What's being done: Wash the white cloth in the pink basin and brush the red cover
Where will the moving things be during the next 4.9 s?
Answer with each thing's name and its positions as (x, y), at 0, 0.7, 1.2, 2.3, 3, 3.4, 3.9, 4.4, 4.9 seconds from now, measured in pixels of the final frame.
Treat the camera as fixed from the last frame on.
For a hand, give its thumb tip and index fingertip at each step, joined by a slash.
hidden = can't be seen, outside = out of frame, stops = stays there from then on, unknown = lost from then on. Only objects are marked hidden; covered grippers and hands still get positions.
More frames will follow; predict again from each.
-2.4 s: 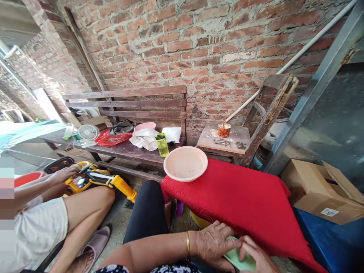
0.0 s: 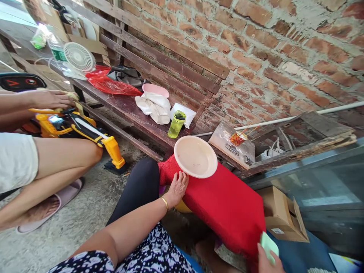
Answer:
light green scrub brush: (270, 247) (265, 235) (252, 219) (231, 208) (270, 241) (249, 228) (221, 196) (252, 216) (232, 197)
right hand: (260, 240)/(268, 247) (260, 233)/(263, 235) (249, 221)/(252, 218) (228, 214)/(230, 209) (264, 239)/(267, 240) (245, 233)/(247, 229) (218, 202)/(220, 198) (248, 216)/(251, 216) (229, 200)/(231, 198)

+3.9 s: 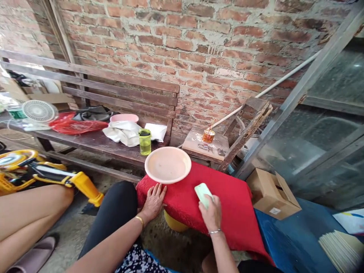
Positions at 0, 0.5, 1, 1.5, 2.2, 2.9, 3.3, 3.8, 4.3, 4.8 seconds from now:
light green scrub brush: (204, 195) (240, 204) (215, 192) (234, 193) (199, 193) (204, 193) (229, 193) (200, 173) (234, 183) (212, 170)
left hand: (165, 202)/(166, 187) (165, 202)/(166, 187) (166, 203)/(167, 187) (167, 202)/(167, 188) (167, 202)/(167, 188) (177, 215)/(179, 197) (190, 206)/(190, 195) stops
right hand: (202, 202)/(204, 196) (235, 205)/(240, 204) (212, 196)/(215, 193) (231, 196)/(235, 195) (197, 200)/(199, 196) (202, 197)/(204, 196) (226, 193)/(230, 196) (198, 177)/(200, 175) (230, 184)/(235, 186) (211, 175)/(213, 174)

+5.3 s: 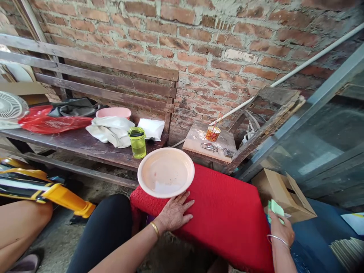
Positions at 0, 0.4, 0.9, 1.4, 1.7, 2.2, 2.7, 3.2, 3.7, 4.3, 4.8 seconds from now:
light green scrub brush: (276, 211) (198, 186) (278, 221) (207, 204) (248, 211) (274, 237) (282, 230) (205, 210) (287, 246) (257, 248) (293, 269)
left hand: (191, 217)/(194, 201) (188, 215)/(192, 200) (189, 214)/(192, 200) (187, 212)/(191, 199) (186, 211)/(190, 199) (186, 210)/(190, 198) (190, 213)/(192, 199) (190, 209)/(192, 199) stops
right hand: (269, 207)/(271, 212) (198, 194)/(200, 190) (273, 218)/(276, 223) (210, 214)/(210, 209) (247, 219)/(248, 214) (277, 235)/(273, 237) (276, 226)/(277, 227) (203, 219)/(204, 214) (278, 246)/(285, 249) (252, 256)/(256, 254) (288, 266)/outside

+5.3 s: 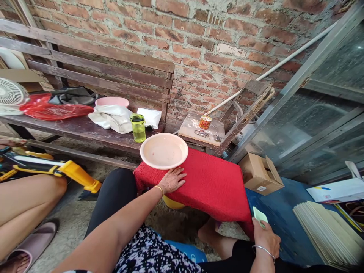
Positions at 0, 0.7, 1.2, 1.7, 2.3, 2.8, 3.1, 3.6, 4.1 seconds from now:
light green scrub brush: (260, 218) (220, 202) (230, 201) (216, 193) (201, 184) (174, 180) (203, 181) (188, 171) (188, 148)
left hand: (184, 181)/(186, 175) (184, 181)/(186, 175) (186, 181)/(187, 175) (184, 179)/(185, 178) (153, 155)/(152, 149) (158, 148)/(157, 144) (168, 149)/(167, 148) (176, 154)/(177, 152) (173, 156)/(175, 152)
right hand: (256, 215)/(260, 220) (219, 209)/(222, 206) (226, 205)/(232, 206) unknown

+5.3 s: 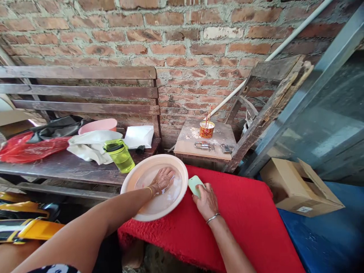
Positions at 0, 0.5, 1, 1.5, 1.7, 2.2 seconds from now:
light green scrub brush: (196, 186) (270, 197) (232, 195) (195, 192) (203, 194) (292, 222)
right hand: (197, 196)/(197, 189) (272, 199)/(272, 197) unknown

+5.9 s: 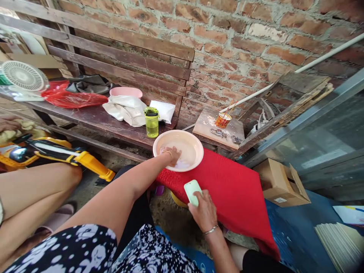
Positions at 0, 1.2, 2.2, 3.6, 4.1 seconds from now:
light green scrub brush: (193, 192) (204, 217) (243, 216) (281, 230) (205, 181)
right hand: (193, 205)/(193, 196) (215, 226)/(205, 221) (247, 230)/(242, 220) (274, 229)/(276, 227) (203, 189)/(204, 182)

